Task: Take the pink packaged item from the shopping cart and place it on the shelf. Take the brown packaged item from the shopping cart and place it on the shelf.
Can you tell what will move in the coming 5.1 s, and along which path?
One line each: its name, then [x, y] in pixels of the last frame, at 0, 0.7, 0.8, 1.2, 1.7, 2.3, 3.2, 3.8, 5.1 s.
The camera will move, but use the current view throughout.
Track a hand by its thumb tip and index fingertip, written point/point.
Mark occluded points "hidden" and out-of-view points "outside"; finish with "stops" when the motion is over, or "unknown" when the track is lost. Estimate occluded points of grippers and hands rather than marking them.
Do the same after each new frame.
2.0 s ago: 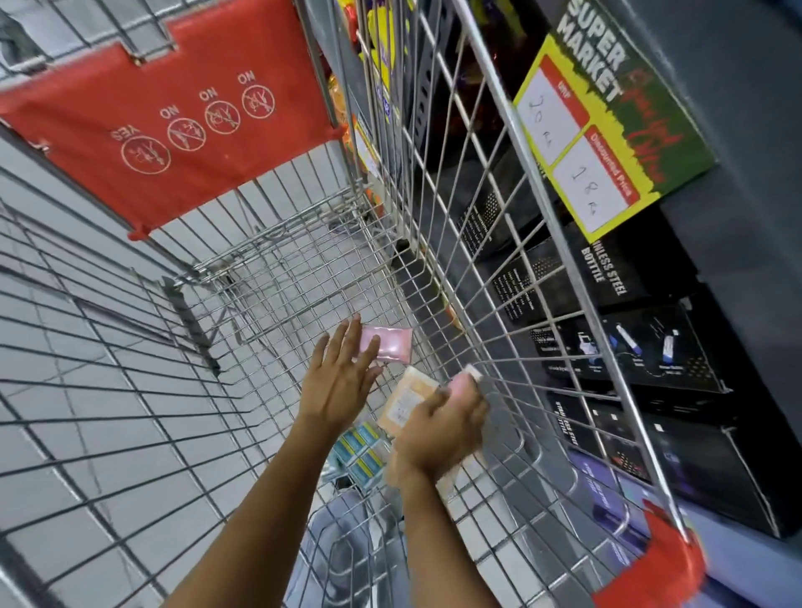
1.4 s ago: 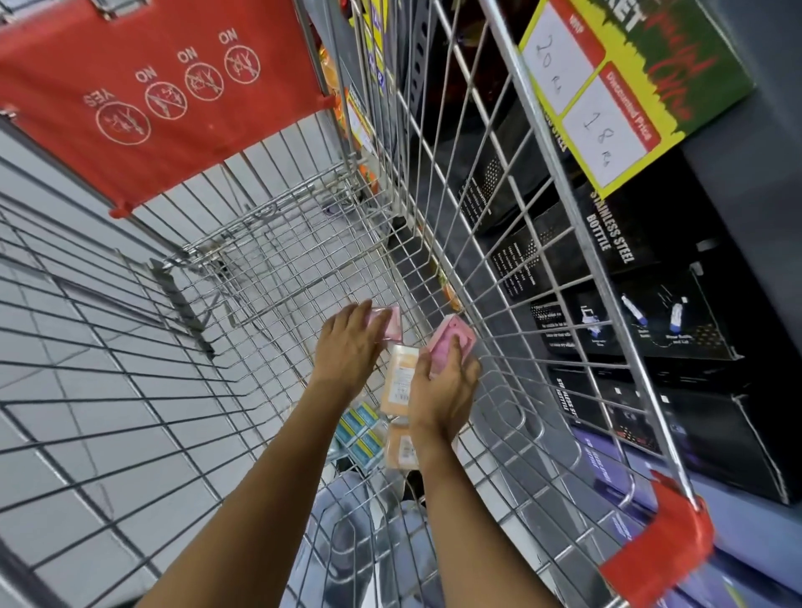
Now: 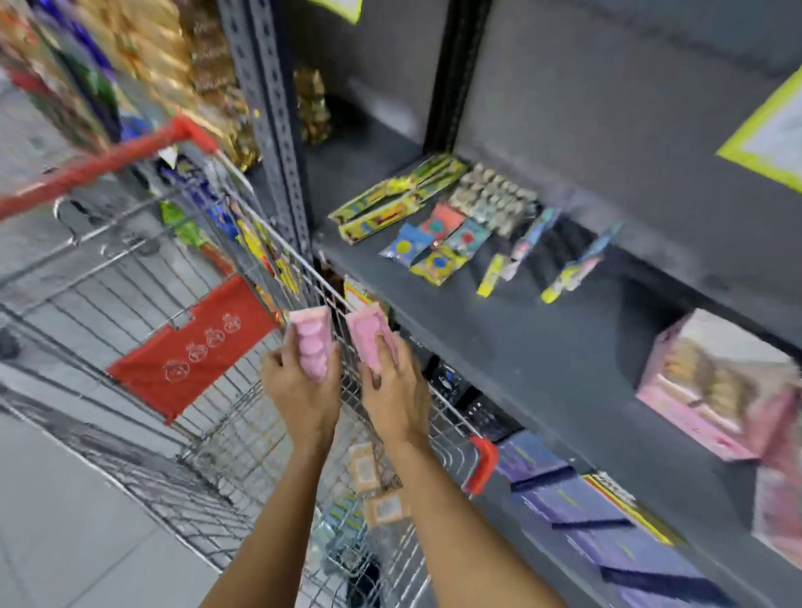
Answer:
pink eraser pack: [312, 341] [662, 301] [727, 337] [732, 367] [711, 360] [705, 364] stops
pink eraser pack: [370, 335] [683, 319] [748, 364] [754, 394] [749, 390] [760, 393] stops
brown biscuit-style eraser pack: [363, 468] [363, 468] [363, 468] [363, 468] [363, 468] [363, 468] [363, 468] [343, 451] [354, 449]
brown biscuit-style eraser pack: [387, 506] [387, 506] [387, 506] [387, 506] [387, 506] [387, 506] [387, 506] [371, 507] [390, 453]
left hand: [334, 345]/[292, 326] [659, 321]/[621, 281] [710, 350]/[678, 299] [725, 373]/[682, 345] [703, 381]/[703, 354] [646, 351]/[630, 318] [364, 457]/[342, 442] [351, 464]/[335, 445] [368, 465]/[354, 442]
right hand: [363, 369]/[375, 340] [676, 349]/[696, 338] [725, 377]/[743, 369] [725, 426]/[744, 416] [730, 443]/[745, 424] [687, 401]/[700, 380] [379, 454]/[392, 440] [384, 490]/[398, 471] [384, 470]/[395, 442]

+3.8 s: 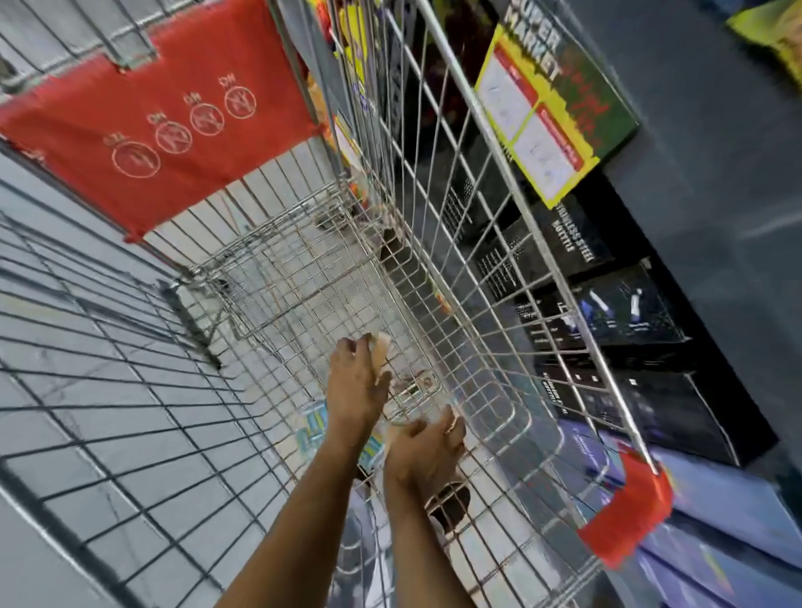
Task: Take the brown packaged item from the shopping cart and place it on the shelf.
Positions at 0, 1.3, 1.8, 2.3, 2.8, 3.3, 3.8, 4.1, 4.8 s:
brown biscuit-style eraser pack: [378, 352] [394, 354] [385, 357] [345, 319] hidden hidden outside outside outside
brown biscuit-style eraser pack: [397, 434] [442, 375] [448, 368] [429, 335] hidden hidden hidden hidden hidden
left hand: [386, 372]/[369, 339] [409, 381]/[397, 343] [404, 381]/[373, 338] [378, 338]/[323, 299] unknown
right hand: [422, 424]/[447, 404] [427, 394]/[453, 362] [422, 387]/[457, 356] [402, 365]/[435, 322] unknown

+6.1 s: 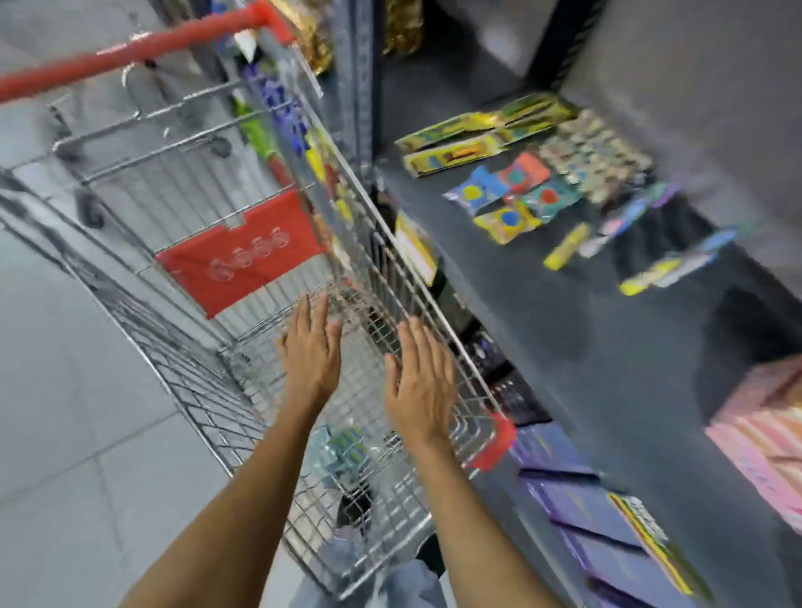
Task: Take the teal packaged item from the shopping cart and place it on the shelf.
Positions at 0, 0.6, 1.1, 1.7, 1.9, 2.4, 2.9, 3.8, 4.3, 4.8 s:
teal striped eraser pack: [327, 449] [329, 432] [330, 419] [342, 377] [340, 324] [443, 201] outside outside outside outside
teal striped eraser pack: [351, 454] [377, 423] [394, 402] [395, 378] [387, 339] [586, 236] outside outside outside outside
left hand: [334, 325]/[320, 300] [343, 409]/[329, 403] [337, 437]/[321, 405] [356, 385]/[328, 359] [356, 331]/[324, 308] [479, 225]/[433, 170] outside outside outside outside
right hand: [390, 358]/[404, 331] [365, 449]/[366, 419] [384, 420]/[402, 390] [384, 386]/[406, 357] [378, 354]/[401, 317] [569, 282]/[633, 235] outside outside outside outside

